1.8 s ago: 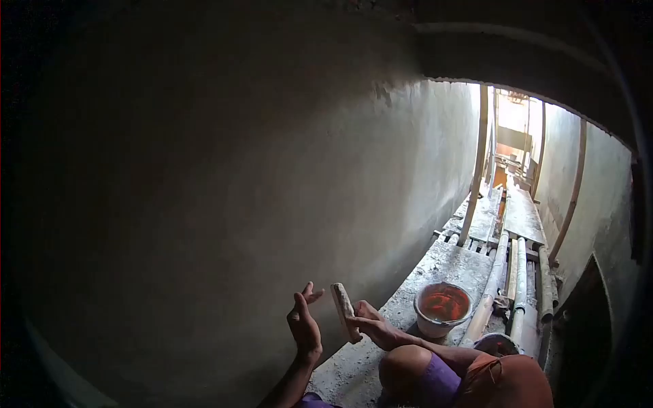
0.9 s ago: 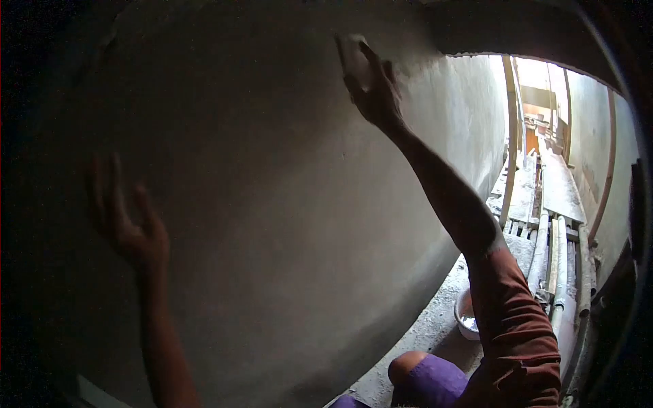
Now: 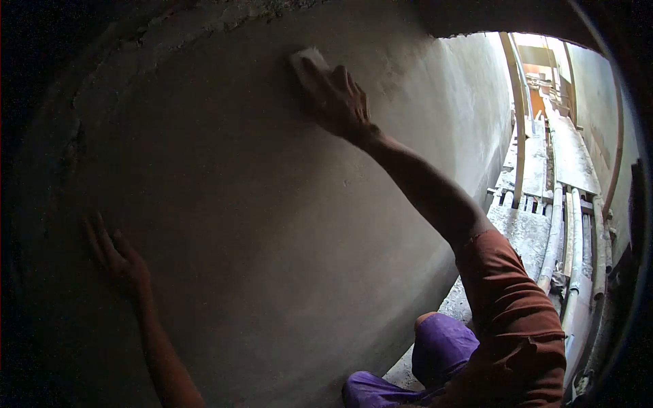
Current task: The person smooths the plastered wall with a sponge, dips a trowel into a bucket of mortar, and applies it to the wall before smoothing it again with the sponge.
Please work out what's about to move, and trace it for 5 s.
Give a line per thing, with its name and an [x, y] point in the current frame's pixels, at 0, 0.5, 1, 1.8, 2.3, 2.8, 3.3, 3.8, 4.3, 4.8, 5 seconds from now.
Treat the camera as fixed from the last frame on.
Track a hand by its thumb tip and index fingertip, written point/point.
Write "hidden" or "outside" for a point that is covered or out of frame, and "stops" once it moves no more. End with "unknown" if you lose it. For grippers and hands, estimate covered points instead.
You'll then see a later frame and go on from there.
pale rectangular sponge: [314, 71] [316, 64] [315, 43] [227, 93] [330, 53] [325, 30] [323, 36] [326, 46] [324, 61] [345, 58] [358, 62]
right hand: [303, 101]/[301, 62] [306, 96]/[306, 56] [306, 63]/[308, 31] [231, 139]/[210, 98] [318, 72]/[322, 43] [319, 53]/[324, 23] [312, 60]/[318, 28] [319, 68]/[319, 37] [318, 84]/[321, 54] [339, 76]/[343, 46] [348, 79]/[357, 49]

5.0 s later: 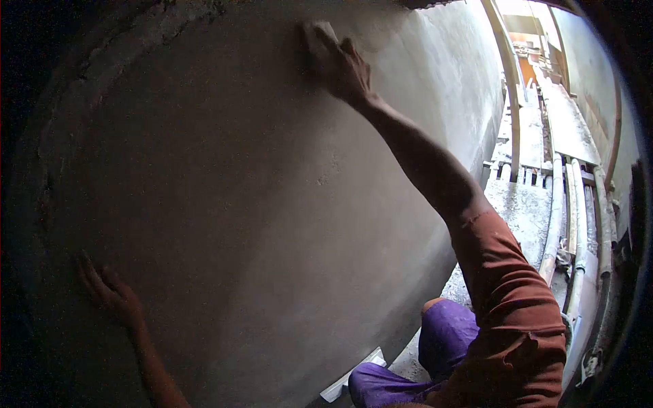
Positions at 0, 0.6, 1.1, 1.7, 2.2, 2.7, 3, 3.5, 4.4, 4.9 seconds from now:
pale rectangular sponge: [321, 46] [285, 28] [268, 35] [304, 60] [306, 58] [311, 62] [267, 29] [288, 29] [287, 29] [269, 25]
right hand: [313, 66]/[319, 31] [273, 49]/[279, 16] [264, 63]/[263, 31] [300, 87]/[295, 48] [305, 83]/[299, 49] [308, 83]/[303, 52] [264, 56]/[265, 22] [287, 48]/[283, 15] [277, 46]/[281, 12] [257, 53]/[258, 19]

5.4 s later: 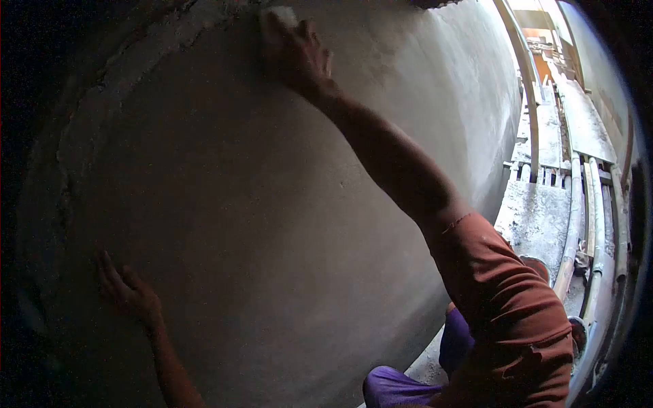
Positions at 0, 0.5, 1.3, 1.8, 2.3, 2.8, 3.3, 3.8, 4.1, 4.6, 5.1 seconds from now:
pale rectangular sponge: [281, 32] [295, 39] [332, 57] [336, 64] [339, 74] [339, 72] [332, 60] [330, 64] [281, 40] [275, 37] [279, 52]
right hand: [269, 56]/[268, 25] [283, 68]/[285, 31] [326, 79]/[323, 47] [332, 89]/[322, 52] [338, 98]/[328, 64] [333, 94]/[327, 58] [327, 84]/[318, 46] [326, 88]/[320, 51] [291, 69]/[275, 33] [283, 61]/[266, 29] [281, 78]/[263, 47]

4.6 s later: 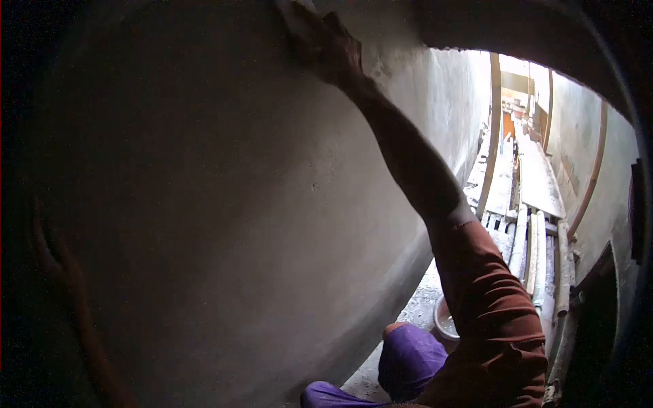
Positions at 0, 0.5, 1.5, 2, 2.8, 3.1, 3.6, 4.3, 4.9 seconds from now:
pale rectangular sponge: [301, 18] [301, 33] [329, 18] [328, 20] [332, 69] [322, 23] [323, 23] [345, 70] [337, 42]
right hand: [296, 45]/[298, 6] [289, 60]/[290, 21] [314, 42]/[328, 10] [312, 35]/[330, 6] [316, 91]/[323, 53] [311, 46]/[319, 11] [313, 53]/[320, 18] [332, 86]/[339, 52] [321, 57]/[334, 26]

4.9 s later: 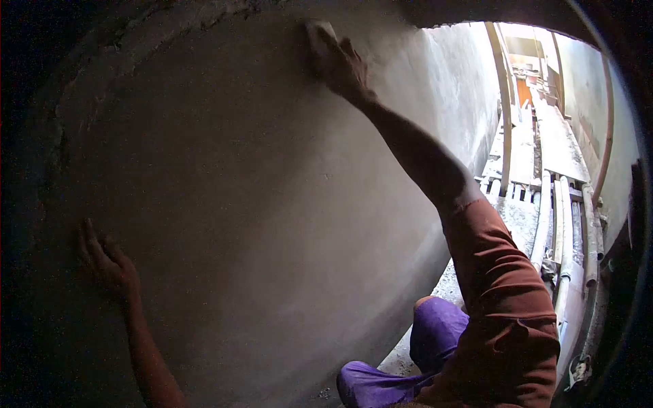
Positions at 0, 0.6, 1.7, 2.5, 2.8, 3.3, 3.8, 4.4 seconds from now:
pale rectangular sponge: [323, 45] [295, 27] [329, 60] [291, 52] [338, 62] [340, 59] [352, 63] [335, 60]
right hand: [313, 61]/[317, 32] [283, 45]/[291, 17] [321, 81]/[316, 52] [299, 72]/[290, 46] [336, 84]/[329, 56] [333, 79]/[332, 48] [341, 75]/[343, 48] [326, 77]/[328, 47]

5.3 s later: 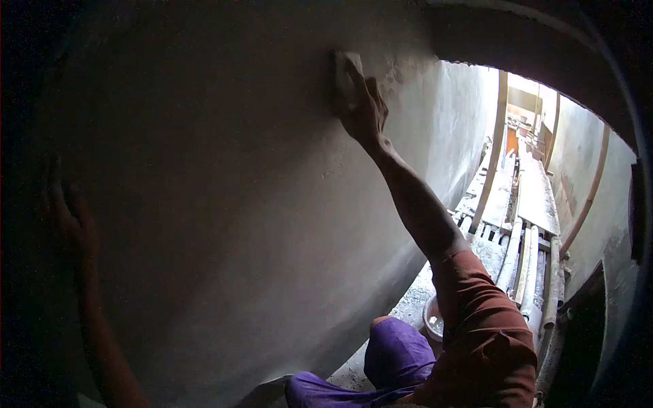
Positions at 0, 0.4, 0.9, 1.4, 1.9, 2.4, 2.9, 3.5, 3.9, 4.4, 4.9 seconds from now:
pale rectangular sponge: [349, 79] [334, 30] [342, 38] [361, 36] [347, 24] [349, 28] [338, 40] [344, 80] [330, 28] [349, 49] [348, 50]
right hand: [335, 96]/[351, 63] [328, 54]/[333, 22] [332, 55]/[339, 23] [345, 45]/[360, 23] [337, 42]/[345, 15] [338, 46]/[348, 15] [327, 57]/[340, 26] [330, 98]/[348, 64] [314, 42]/[328, 13] [331, 59]/[352, 33] [338, 58]/[358, 35]

